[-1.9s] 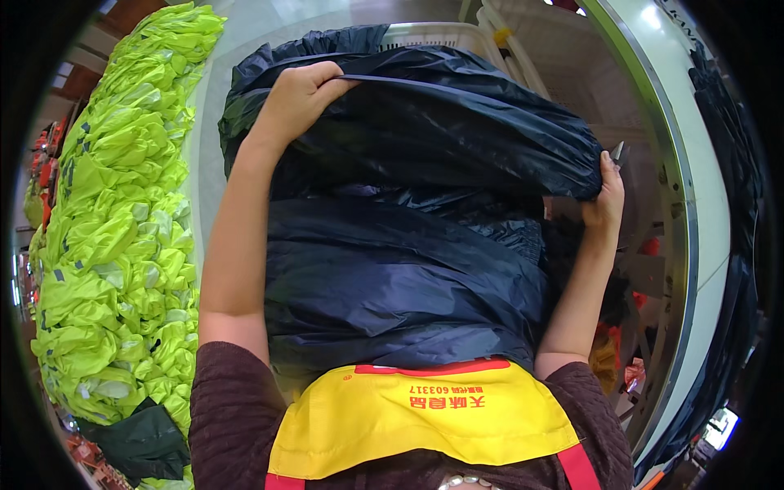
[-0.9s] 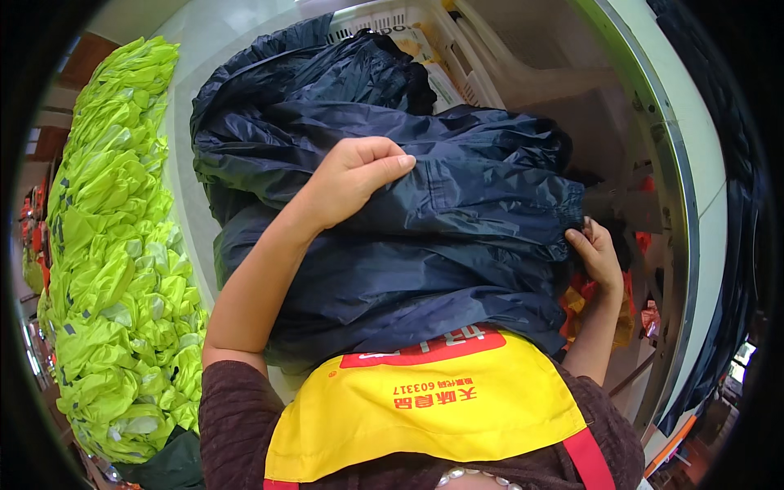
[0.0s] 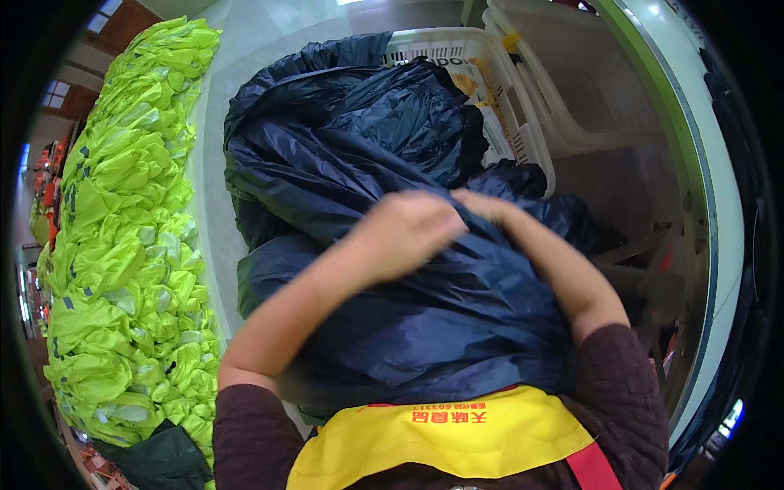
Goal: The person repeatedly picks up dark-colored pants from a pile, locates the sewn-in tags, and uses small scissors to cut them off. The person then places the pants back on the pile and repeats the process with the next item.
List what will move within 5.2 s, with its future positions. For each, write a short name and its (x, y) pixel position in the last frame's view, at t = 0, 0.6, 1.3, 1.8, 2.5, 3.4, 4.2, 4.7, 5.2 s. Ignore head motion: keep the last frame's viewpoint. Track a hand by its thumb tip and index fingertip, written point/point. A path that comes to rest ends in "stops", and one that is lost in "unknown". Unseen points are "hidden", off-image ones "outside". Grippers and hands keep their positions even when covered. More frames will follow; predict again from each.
small scissors: (508, 262) (439, 235) (448, 217) hidden hidden hidden (472, 289) (493, 224) (574, 168)
dark navy pants: (398, 227) (389, 301) (409, 308) stops
dark navy pants: (392, 116) (392, 116) (369, 139) (418, 148) (482, 246) (516, 376) (625, 477) (628, 477) (558, 399)
left hand: (449, 228)/(449, 223) (219, 345)/(216, 353) (375, 153)/(358, 141) (411, 208)/(410, 201) (364, 200)/(358, 194) (284, 197)/(292, 211) (451, 211)/(445, 177) (449, 242)/(458, 214) (318, 240)/(319, 225)
right hand: (436, 209)/(428, 208) (436, 248)/(438, 248) (442, 228)/(442, 232) (483, 160)/(476, 168) (527, 190)/(526, 167) (541, 185)/(542, 165) (474, 274)/(470, 271) (474, 263)/(477, 238) (551, 183)/(545, 166)

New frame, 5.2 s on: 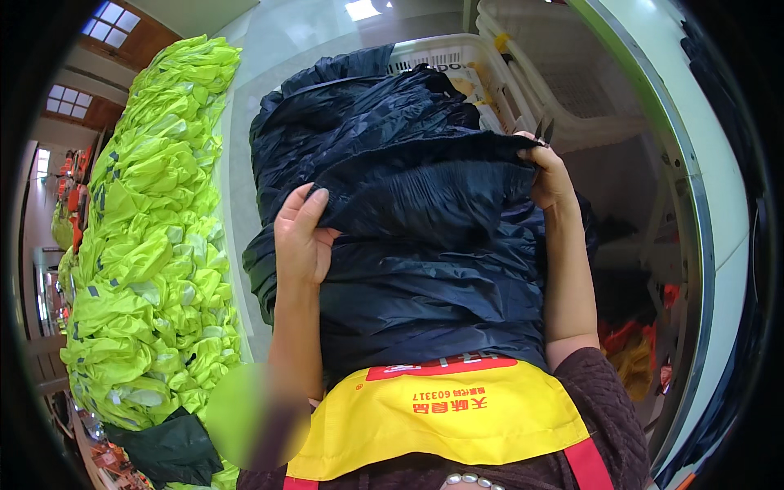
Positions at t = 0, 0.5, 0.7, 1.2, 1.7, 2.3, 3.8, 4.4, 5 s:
small scissors: (543, 134) (538, 140) (536, 132) (530, 126) (491, 117) (400, 193) (483, 112) (474, 116) (470, 141)
dark navy pants: (416, 186) (411, 192) (418, 196) (462, 155) (434, 183) (364, 182) (413, 196) (423, 195) (412, 197)
left hand: (319, 193)/(320, 182) (337, 215)/(340, 187) (316, 199)/(318, 167) (468, 279)/(481, 207) (398, 183)/(399, 177) (334, 161)/(327, 170) (413, 228)/(420, 225) (427, 244)/(425, 237) (434, 202)/(435, 196)
right hand: (523, 149)/(516, 136) (509, 141)/(499, 141) (506, 134)/(499, 135) (489, 139)/(498, 136) (460, 129)/(443, 134) (385, 213)/(392, 143) (449, 130)/(447, 127) (446, 137)/(443, 137) (427, 161)/(416, 170)

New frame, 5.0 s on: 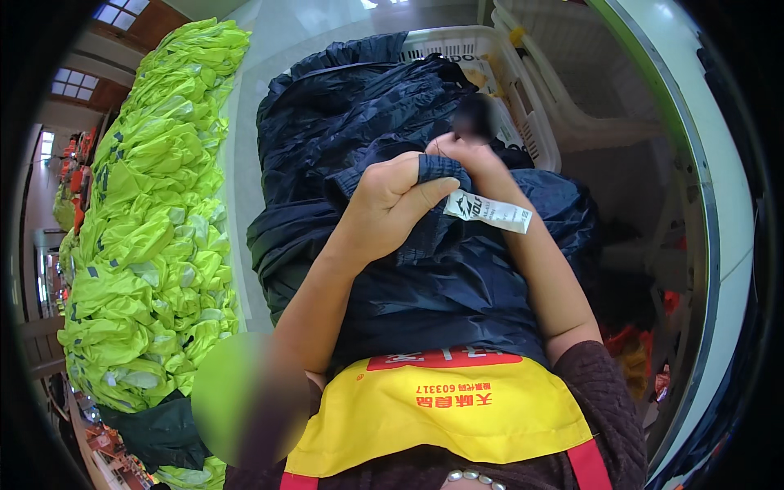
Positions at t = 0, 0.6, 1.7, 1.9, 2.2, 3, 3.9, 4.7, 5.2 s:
small scissors: (484, 130) (477, 162) (456, 186) (456, 185) (449, 182) (452, 191) (452, 157) (475, 156) (518, 131)
left hand: (446, 189)/(447, 183) (444, 192)/(436, 191) (437, 206)/(443, 196) (439, 207)/(444, 195) (439, 206)/(445, 196) (448, 216)/(451, 207) (438, 224)/(445, 205) (439, 210)/(433, 194) (431, 211)/(431, 199)
right hand: (439, 148)/(427, 156) (434, 154)/(425, 150) (464, 195)/(467, 193) (464, 194)/(468, 193) (464, 188)/(470, 193) (461, 201)/(467, 199) (443, 181)/(430, 166) (437, 176)/(439, 171) (482, 141)/(476, 139)

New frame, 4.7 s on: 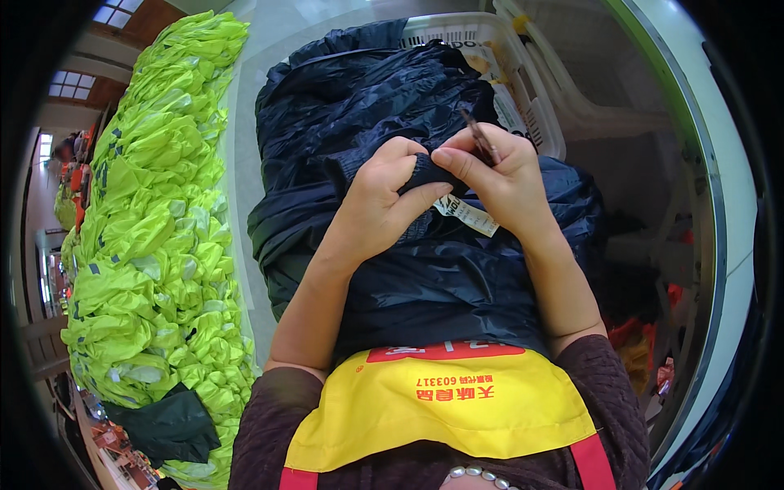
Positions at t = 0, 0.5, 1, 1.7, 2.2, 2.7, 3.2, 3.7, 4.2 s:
small scissors: (480, 138) (524, 114) (451, 134) (394, 260) (494, 204) (493, 171) (567, 124) (591, 206) (473, 281)
dark navy pants: (423, 171) (426, 170) (424, 179) (366, 165) (401, 177) (429, 162) (409, 162) (428, 215) (416, 211)
left hand: (443, 195)/(436, 178) (435, 196)/(435, 183) (435, 214)/(434, 188) (336, 130)/(353, 105) (408, 153)/(415, 127) (433, 167)/(436, 118) (326, 174)/(333, 147) (344, 290)/(360, 284) (346, 306)/(356, 282)
right hand: (441, 159)/(442, 154) (488, 123)/(481, 121) (440, 153)/(431, 135) (392, 265)/(383, 255) (431, 228)/(424, 200) (444, 198)/(453, 121) (531, 145)/(538, 132) (572, 217)/(581, 205) (481, 277)/(445, 243)

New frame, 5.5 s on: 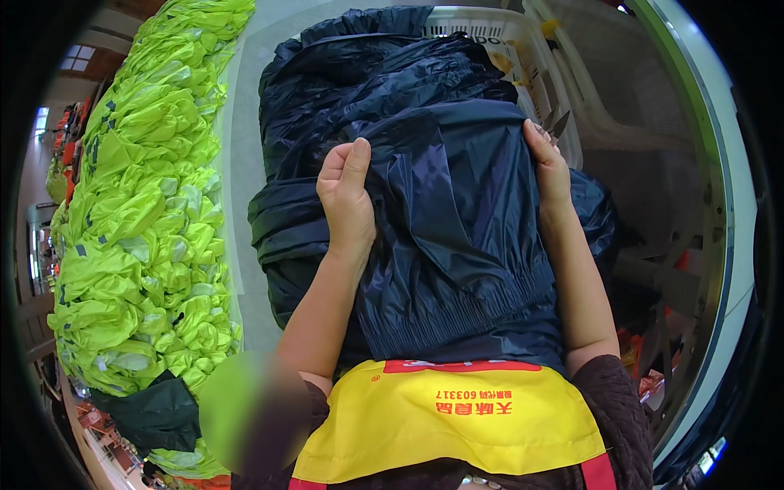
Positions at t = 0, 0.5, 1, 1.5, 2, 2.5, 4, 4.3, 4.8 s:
small scissors: (554, 130) (504, 107) (535, 276) (629, 159) (663, 167) (668, 200) (536, 211) (541, 231) (516, 213)
dark navy pants: (447, 214) (448, 210) (439, 233) (504, 131) (559, 141) (547, 185) (462, 243) (459, 259) (453, 255)
dark navy pants: hidden hidden hidden hidden hidden hidden (464, 126) (464, 126) (455, 158)
left hand: (358, 139)/(367, 150) (365, 136)/(377, 154) (374, 127)/(394, 131) (388, 82)/(398, 82) (520, 141)/(502, 115) (475, 114)/(498, 131) (476, 195)/(460, 199) (394, 197)/(375, 200) (347, 231)/(355, 228)
right hand: (522, 121)/(517, 127) (463, 114)/(464, 80) (518, 300)/(494, 245) (608, 152)/(604, 158) (646, 168)/(643, 167) (657, 191)/(648, 178) (526, 215)/(527, 223) (533, 243)/(526, 248) (475, 160)/(494, 167)

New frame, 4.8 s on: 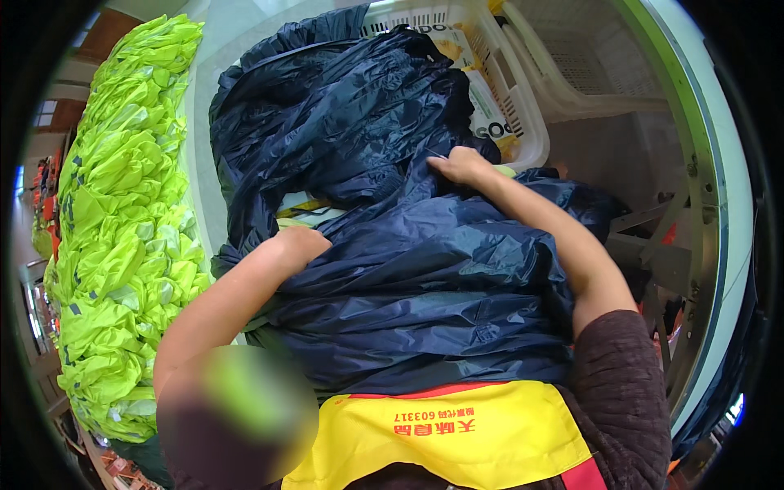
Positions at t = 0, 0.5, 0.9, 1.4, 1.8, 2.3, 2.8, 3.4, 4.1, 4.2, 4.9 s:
small scissors: (474, 220) (433, 206) (468, 181) (528, 140) (563, 155) (554, 105) (634, 161) (547, 191) (470, 218) (463, 216) (497, 168)
dark navy pants: (416, 269) (456, 355) (456, 355) (456, 355) (456, 355) (456, 355) (456, 355) hidden hidden hidden hidden
dark navy pants: (398, 171) (422, 111) (425, 126) (494, 202) (504, 241) (507, 228) (483, 184) (404, 242) (391, 293) (394, 289) (406, 260)
dark navy pants: hidden hidden hidden hidden hidden hidden hidden (363, 122) (363, 122) (363, 122) (364, 104)
left hand: (309, 258)/(317, 254) (369, 115)/(370, 108) (394, 175)/(377, 107) (439, 260)/(425, 200) (481, 184)/(493, 123) (479, 227)/(494, 216) (402, 162)/(413, 147) (436, 210)/(423, 218) (281, 297)/(285, 312) (256, 292)/(277, 313) (371, 150)/(361, 139)
right hand: (430, 162)/(453, 164) (446, 192)/(421, 163) (509, 193)/(496, 175) (516, 147)/(519, 126) (532, 171)/(510, 167) (519, 115)/(506, 111) (608, 162)/(599, 162) (442, 182)/(445, 182) (464, 225)/(468, 225) (462, 225)/(466, 225) (481, 163)/(473, 173)

